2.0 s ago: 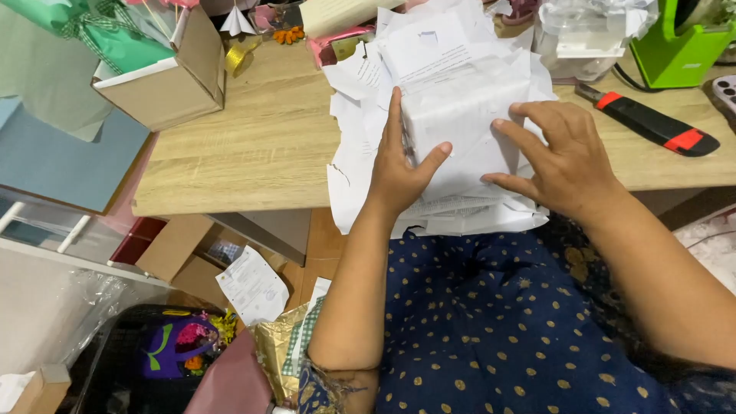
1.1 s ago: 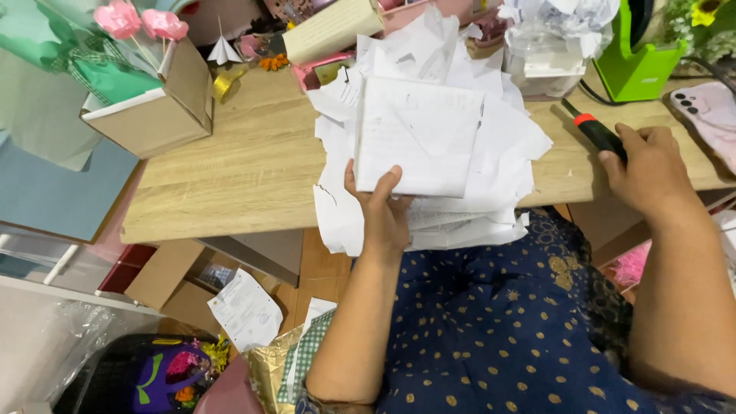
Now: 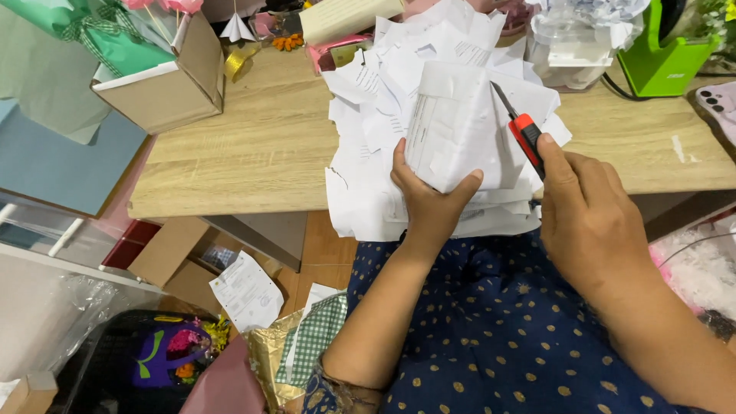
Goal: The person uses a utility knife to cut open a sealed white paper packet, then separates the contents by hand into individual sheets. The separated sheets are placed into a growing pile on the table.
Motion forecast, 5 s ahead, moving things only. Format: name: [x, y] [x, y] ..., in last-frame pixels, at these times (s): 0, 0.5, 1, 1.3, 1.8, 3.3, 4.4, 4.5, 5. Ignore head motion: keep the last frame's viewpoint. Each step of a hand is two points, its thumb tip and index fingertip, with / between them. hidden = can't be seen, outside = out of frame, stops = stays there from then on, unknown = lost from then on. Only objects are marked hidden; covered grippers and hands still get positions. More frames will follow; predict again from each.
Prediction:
black and red utility knife: [531, 144] [535, 161] [539, 187] [548, 203] [622, 132] [636, 141] stops
white paper-wrapped packet: [458, 127] [456, 124] [458, 121] [459, 122] [460, 124] [462, 144] [460, 129] stops
left hand: [477, 176]/[403, 142] [477, 172]/[404, 139] [474, 166]/[402, 137] [473, 166]/[403, 137] [436, 160]/[382, 132] [445, 152]/[395, 107] [468, 185]/[385, 120] [473, 189]/[388, 115] [475, 188]/[388, 115]
right hand: [560, 180]/[547, 141] [565, 201]/[550, 160] [567, 222]/[554, 181] [575, 241]/[561, 190] [621, 155]/[619, 127] [495, 196]/[499, 134] [488, 151]/[480, 148] [487, 151]/[480, 145] [476, 148]/[468, 146]

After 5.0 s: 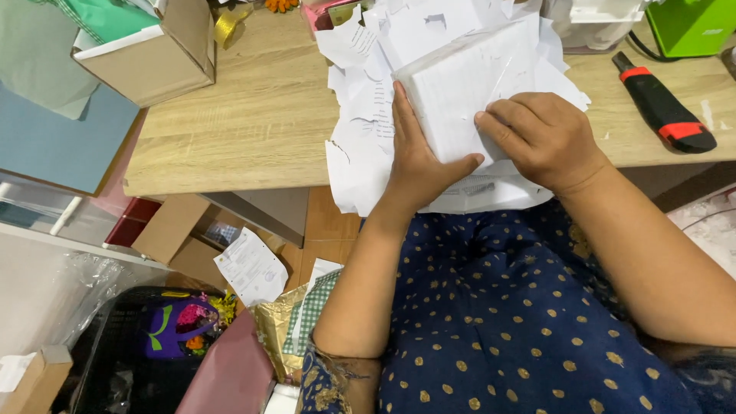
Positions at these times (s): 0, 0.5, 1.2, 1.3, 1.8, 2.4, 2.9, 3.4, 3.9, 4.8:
white paper-wrapped packet: [471, 94] [471, 99] [469, 102] [469, 102] [474, 103] [481, 111] [484, 112] [479, 110] [477, 112] [441, 125]
left hand: [487, 159]/[393, 79] [485, 163]/[394, 82] [482, 161]/[394, 86] [480, 161]/[393, 88] [481, 167]/[397, 93] [482, 180]/[406, 101] [493, 157]/[446, 115] [467, 147]/[470, 120] [465, 148]/[497, 119] [481, 156]/[392, 105]
right hand: [489, 115]/[480, 113] [504, 107]/[505, 102] [532, 102]/[538, 70] [550, 95]/[565, 62] [578, 95]/[602, 65] [537, 114]/[573, 55] [554, 119]/[550, 105] [546, 128]/[542, 119] [546, 135]/[544, 120] [489, 155]/[484, 140]

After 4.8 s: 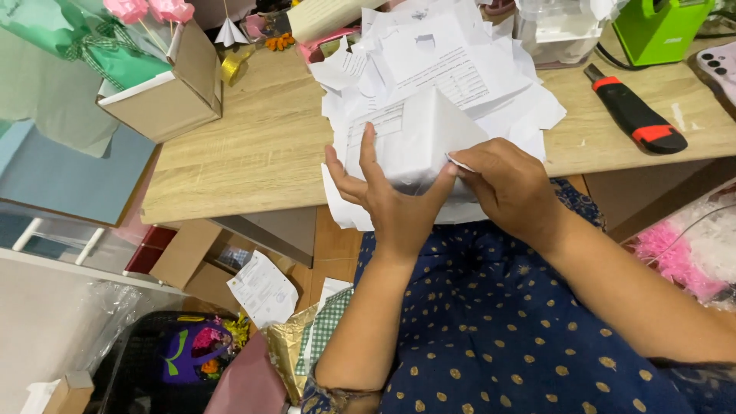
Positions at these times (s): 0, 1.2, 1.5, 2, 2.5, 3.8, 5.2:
white paper-wrapped packet: [416, 144] [355, 143] [395, 143] [418, 140] [432, 149] [448, 191] [451, 200]
torn printed wrapping sheet: hidden [448, 62] [537, 46] [548, 44] [559, 31] [589, 18] [537, 40]
left hand: [457, 169]/[372, 129] [274, 166]/[305, 148] [311, 149]/[346, 134] [472, 185]/[341, 151] [460, 214]/[339, 166] [360, 236]/[355, 191] [366, 189]/[394, 167]
right hand: [463, 168]/[455, 155] [487, 185]/[514, 84] [464, 125]/[456, 99] [500, 104]/[495, 88] [541, 59]/[538, 41] [531, 48]/[562, 13] [480, 122]/[497, 70]

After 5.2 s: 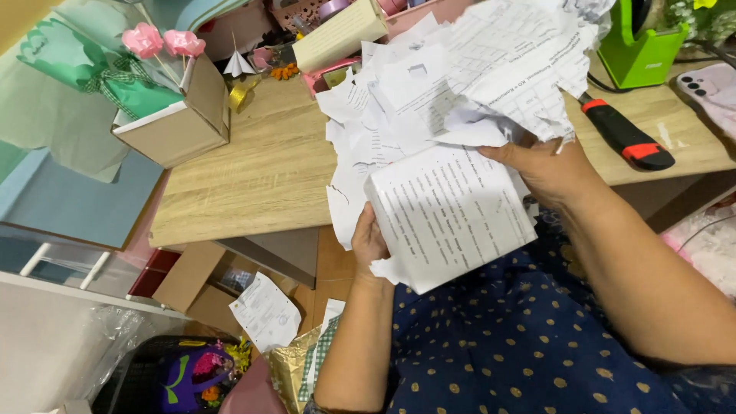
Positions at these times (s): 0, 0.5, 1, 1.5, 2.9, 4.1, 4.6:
white paper-wrapped packet: [451, 215] [463, 203] [477, 210] [472, 204] [442, 154] [444, 153] [462, 151]
torn printed wrapping sheet: [523, 67] [538, 70] [576, 59] [577, 53] [539, 57] [451, 95] [486, 78]
left hand: [368, 206]/[395, 185] [430, 210]/[377, 174] [440, 231]/[394, 169] [446, 240]/[381, 171] [431, 205]/[372, 138] [432, 198]/[389, 134] [426, 198]/[398, 127]
right hand: [475, 141]/[489, 94] [504, 134]/[519, 98] [534, 117]/[547, 110] [530, 102]/[584, 91] [523, 117]/[528, 89] [490, 152]/[485, 116] [526, 108]/[527, 86]

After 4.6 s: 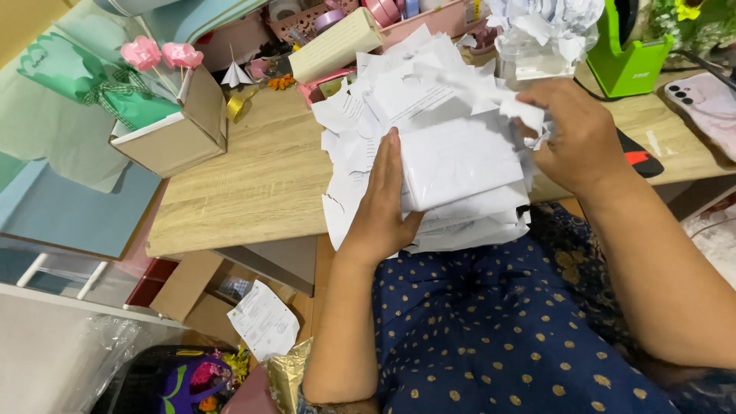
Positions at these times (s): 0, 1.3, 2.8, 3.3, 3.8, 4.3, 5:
white paper-wrapped packet: [458, 161] [461, 166] [459, 164] [449, 147] [444, 143] [438, 149] [440, 152]
torn printed wrapping sheet: [481, 90] [462, 116] [458, 108] [438, 91] [433, 93] [432, 100] [425, 97]
left hand: [423, 208]/[394, 138] [470, 180]/[418, 152] [495, 163]/[438, 140] [490, 156]/[434, 122] [484, 147]/[432, 134] [469, 166]/[428, 144] [467, 171]/[425, 141]
right hand: [520, 118]/[521, 97] [514, 156]/[513, 148] [507, 160]/[506, 143] [497, 149]/[472, 129] [492, 132]/[483, 126] [477, 120]/[487, 124] [484, 113]/[469, 119]

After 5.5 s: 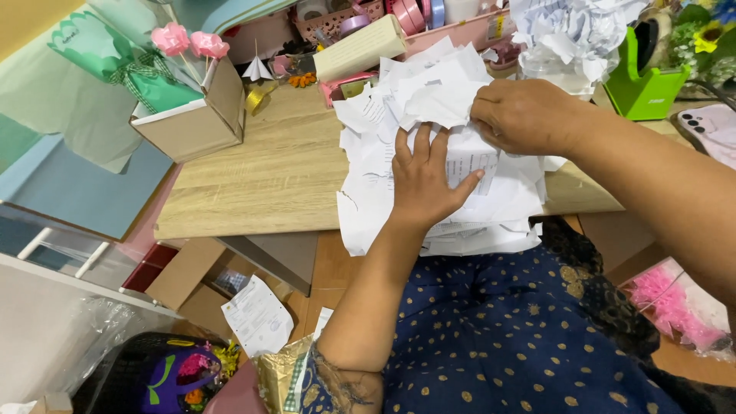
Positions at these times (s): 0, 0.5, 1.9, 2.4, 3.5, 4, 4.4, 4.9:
torn printed wrapping sheet: [443, 98] [443, 98] [447, 96] [438, 94] [444, 103] [455, 93] [444, 88] [484, 71]
left hand: [480, 176]/[448, 130] [478, 163]/[445, 131] [489, 149]/[402, 118] [487, 150]/[396, 126] [453, 146]/[399, 119] [457, 156]/[398, 129] [466, 161]/[404, 143] [495, 168]/[438, 144]
right hand: [472, 124]/[484, 120] [490, 124]/[474, 124] [481, 107]/[488, 109] [481, 106]/[471, 91] [465, 109]/[463, 111] [477, 99]/[477, 107] [487, 101]/[460, 92] [499, 132]/[481, 125]

